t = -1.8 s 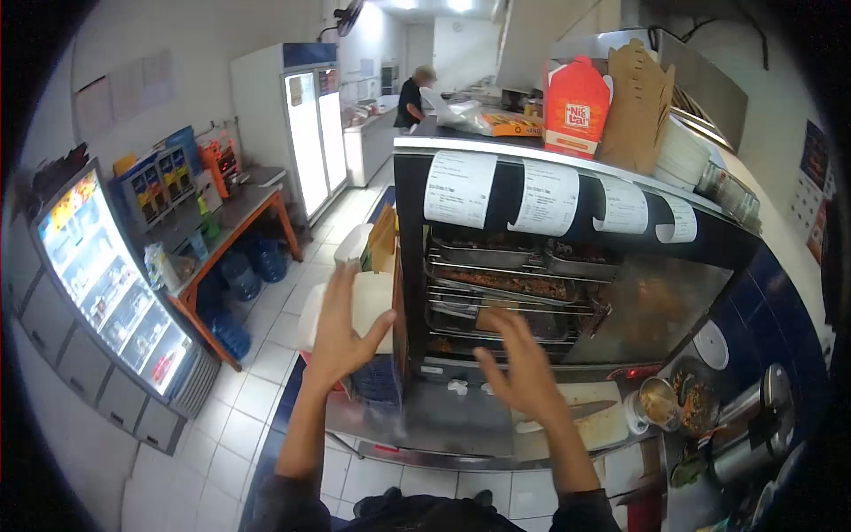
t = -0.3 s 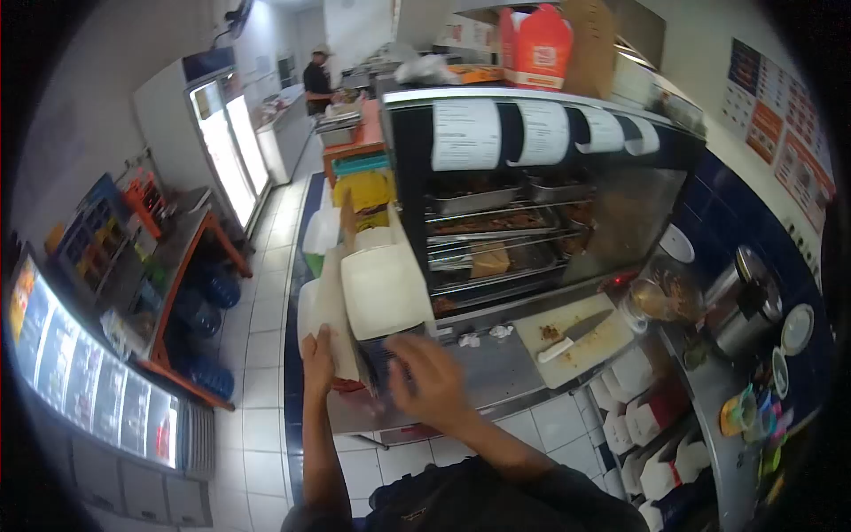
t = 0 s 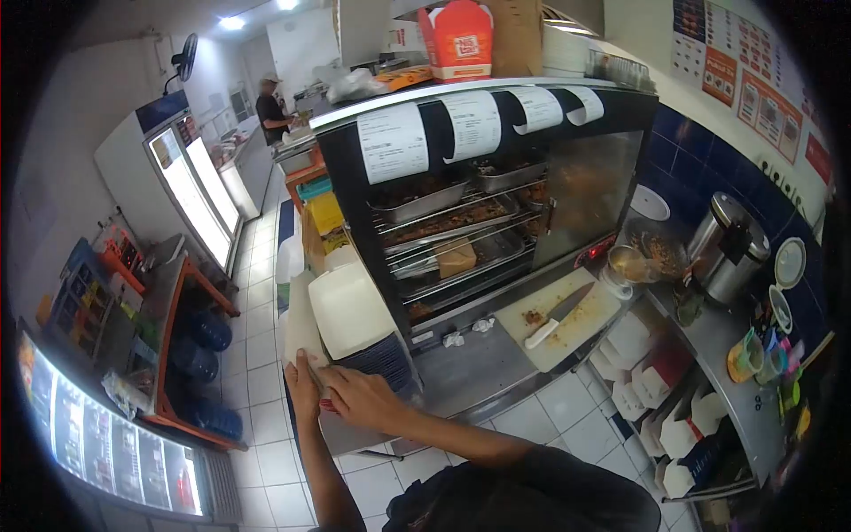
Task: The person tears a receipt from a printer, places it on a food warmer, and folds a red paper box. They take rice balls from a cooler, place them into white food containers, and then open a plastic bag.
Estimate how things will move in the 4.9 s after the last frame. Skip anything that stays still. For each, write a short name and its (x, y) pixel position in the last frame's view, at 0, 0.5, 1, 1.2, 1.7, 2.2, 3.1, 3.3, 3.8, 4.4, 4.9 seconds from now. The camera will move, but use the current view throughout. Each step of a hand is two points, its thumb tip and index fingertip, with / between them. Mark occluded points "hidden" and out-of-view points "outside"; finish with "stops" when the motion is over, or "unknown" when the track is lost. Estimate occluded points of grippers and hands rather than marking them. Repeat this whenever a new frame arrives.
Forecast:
right hand: (333, 391)/(324, 364) (325, 389)/(316, 357) (420, 230)/(432, 200) (420, 175)/(441, 141) (445, 189)/(459, 168) (494, 150)/(505, 133) (463, 183)/(468, 169) (423, 181)/(426, 156) (416, 192)/(417, 200) (421, 190)/(421, 201) (425, 190)/(425, 200)

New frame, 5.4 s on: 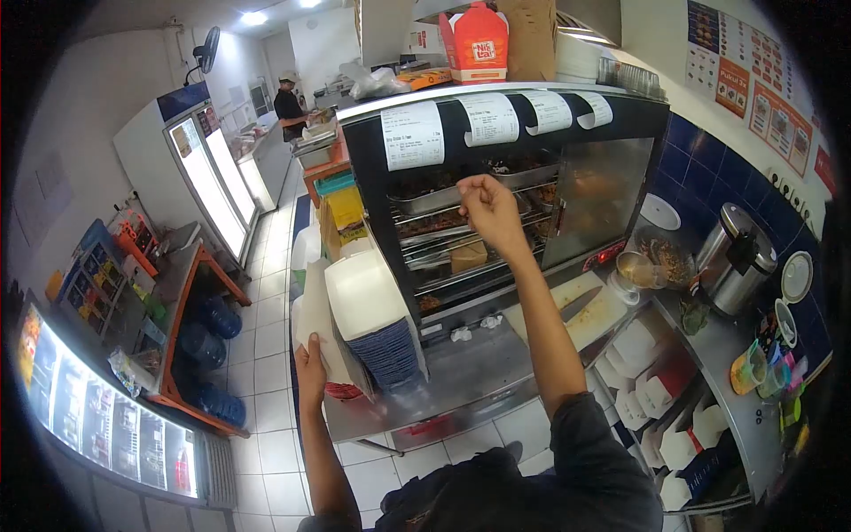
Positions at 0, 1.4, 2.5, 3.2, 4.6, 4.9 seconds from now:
red and white takeaway box: hidden hidden hidden (271, 327) (732, 355) (723, 330)
red and white takeaway box: hidden hidden hidden hidden (741, 423) (761, 410)
left hand: (312, 330)/(326, 340) (311, 337)/(316, 335) (300, 331)/(309, 346) (289, 442)/(283, 416) (740, 318)/(741, 311) (734, 291)/(730, 297)
right hand: (464, 185)/(459, 186) (338, 381)/(331, 343) (330, 347)/(332, 319) (335, 444)/(335, 343) (754, 434)/(756, 427) (770, 422)/(771, 416)

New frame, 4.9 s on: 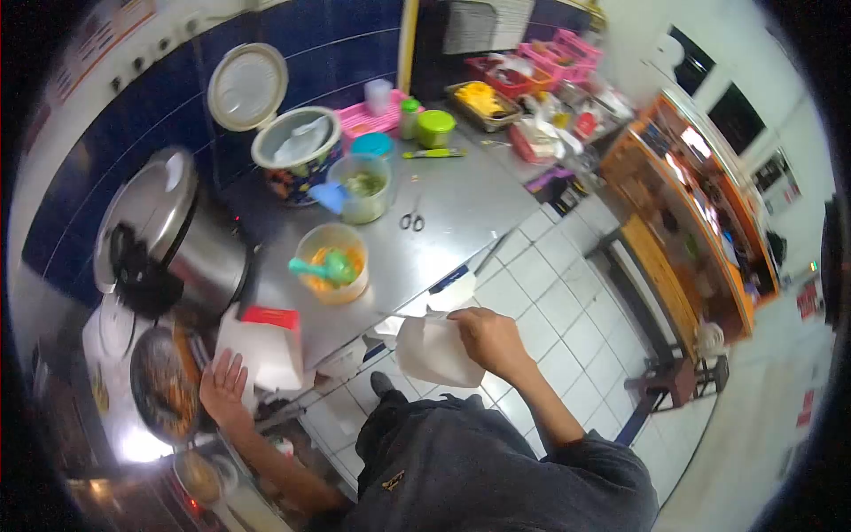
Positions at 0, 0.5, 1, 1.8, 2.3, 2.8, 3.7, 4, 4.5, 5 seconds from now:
red and white takeaway box: (262, 346) (248, 316) (248, 316) (248, 316) (248, 316) (248, 316) (248, 316) (248, 316) (248, 316) hidden
red and white takeaway box: (436, 348) (446, 278) (441, 261) (406, 262) (427, 253) (410, 249) (462, 213) (463, 209) (463, 209) hidden
left hand: (204, 367)/(213, 355) (293, 304)/(300, 307) (323, 275)/(334, 271) (363, 263)/(373, 264) (428, 246)/(421, 245) (378, 266)/(362, 258) (401, 193)/(383, 187) (405, 185)/(389, 167) (386, 209)/(370, 204) (447, 130)/(436, 117)
right hand: (468, 324)/(458, 313) (463, 277)/(456, 271) (445, 256)/(438, 248) (382, 241)/(379, 236) (413, 244)/(409, 245) (451, 220)/(443, 219) (470, 190)/(470, 194) (512, 198)/(511, 198) (567, 208)/(561, 206) (599, 198)/(597, 200)

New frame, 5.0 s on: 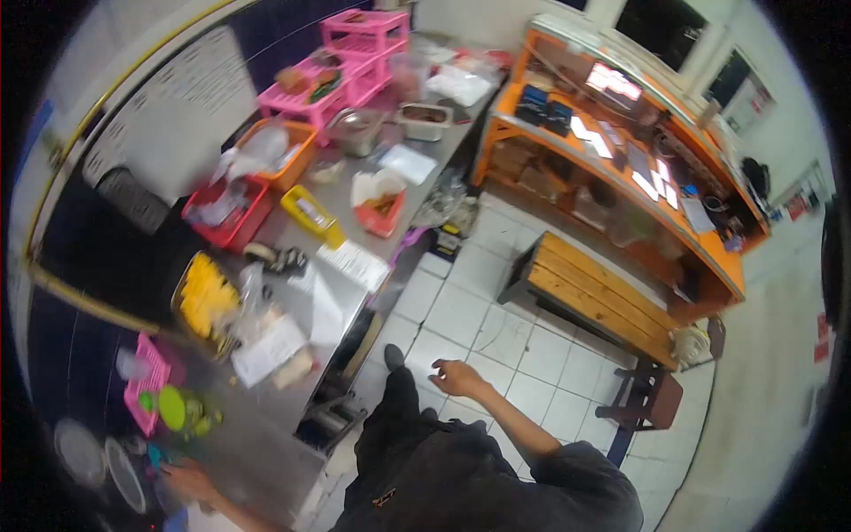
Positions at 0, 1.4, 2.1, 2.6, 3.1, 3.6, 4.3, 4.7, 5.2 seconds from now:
left hand: (176, 454)/(158, 456) (458, 219)/(454, 217) (462, 228)/(459, 235) (464, 232)/(461, 240) (469, 228)/(465, 233) (471, 226)/(462, 234) (464, 236)/(459, 242) (463, 258)/(460, 264) (457, 320)/(455, 324)
right hand: (430, 375)/(434, 364) (606, 96)/(608, 91) (602, 114)/(604, 110) (598, 133)/(599, 134) (572, 151)/(575, 143) (572, 151)/(575, 143) (573, 148)/(574, 147) (559, 144)/(560, 145) (484, 224)/(489, 224)

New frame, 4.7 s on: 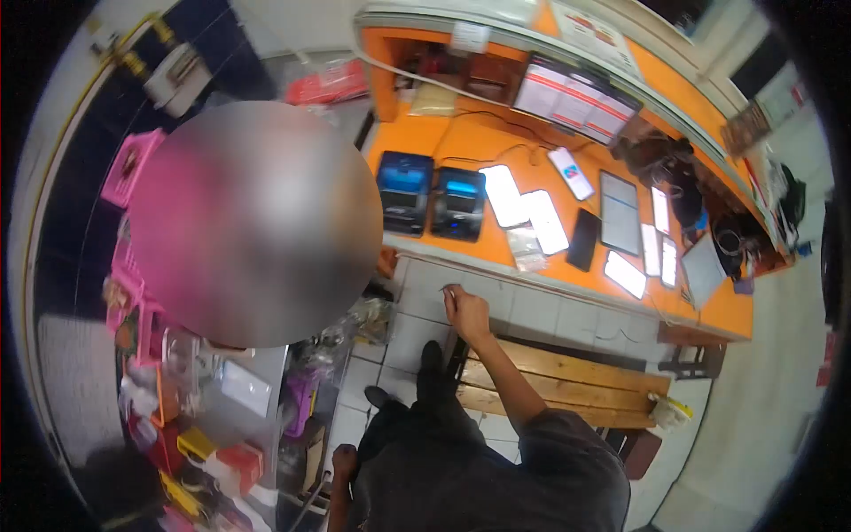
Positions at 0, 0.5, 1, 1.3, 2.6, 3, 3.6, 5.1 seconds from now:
plastic bag with packed food and receipt: hidden outside outside (240, 519) (302, 201) (357, 171) stops
left hand: (350, 441)/(351, 443) (359, 498)/(360, 494) outside outside (255, 166)/(256, 169) (360, 157)/(343, 137) (335, 498)/(302, 488) (250, 524)/(237, 531)
right hand: (450, 289)/(452, 286) (345, 450)/(353, 442) (338, 488)/(337, 482) (382, 464)/(384, 455) (380, 219)/(389, 208) (389, 225)/(387, 218) (304, 510)/(309, 518) (257, 461)/(235, 450)

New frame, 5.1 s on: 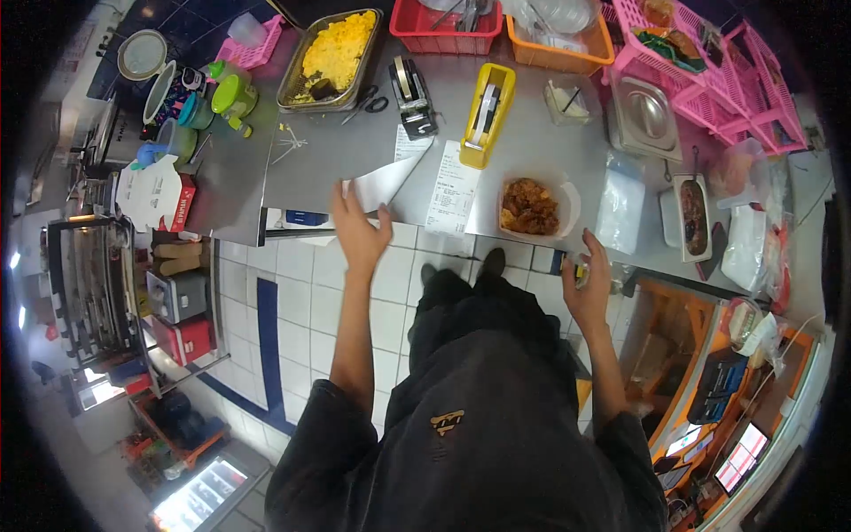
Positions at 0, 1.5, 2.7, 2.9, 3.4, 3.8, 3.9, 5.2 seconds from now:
long curled white receipt: (390, 177) (408, 172) (403, 163) (403, 163) (389, 149) stops
left hand: (384, 202)/(354, 176) (438, 251)/(431, 218) (459, 245)/(446, 210) (451, 238)/(436, 206) (502, 248)/(491, 194) (512, 241)/(521, 199) (515, 237)/(521, 200) (521, 213)/(514, 186)
right hand: (570, 258)/(587, 228) (561, 249)/(567, 226) (561, 246)/(568, 223) (563, 246)/(570, 222) (556, 246)/(572, 207) (556, 240)/(544, 200) (557, 241)/(544, 204) (549, 207)/(546, 181)

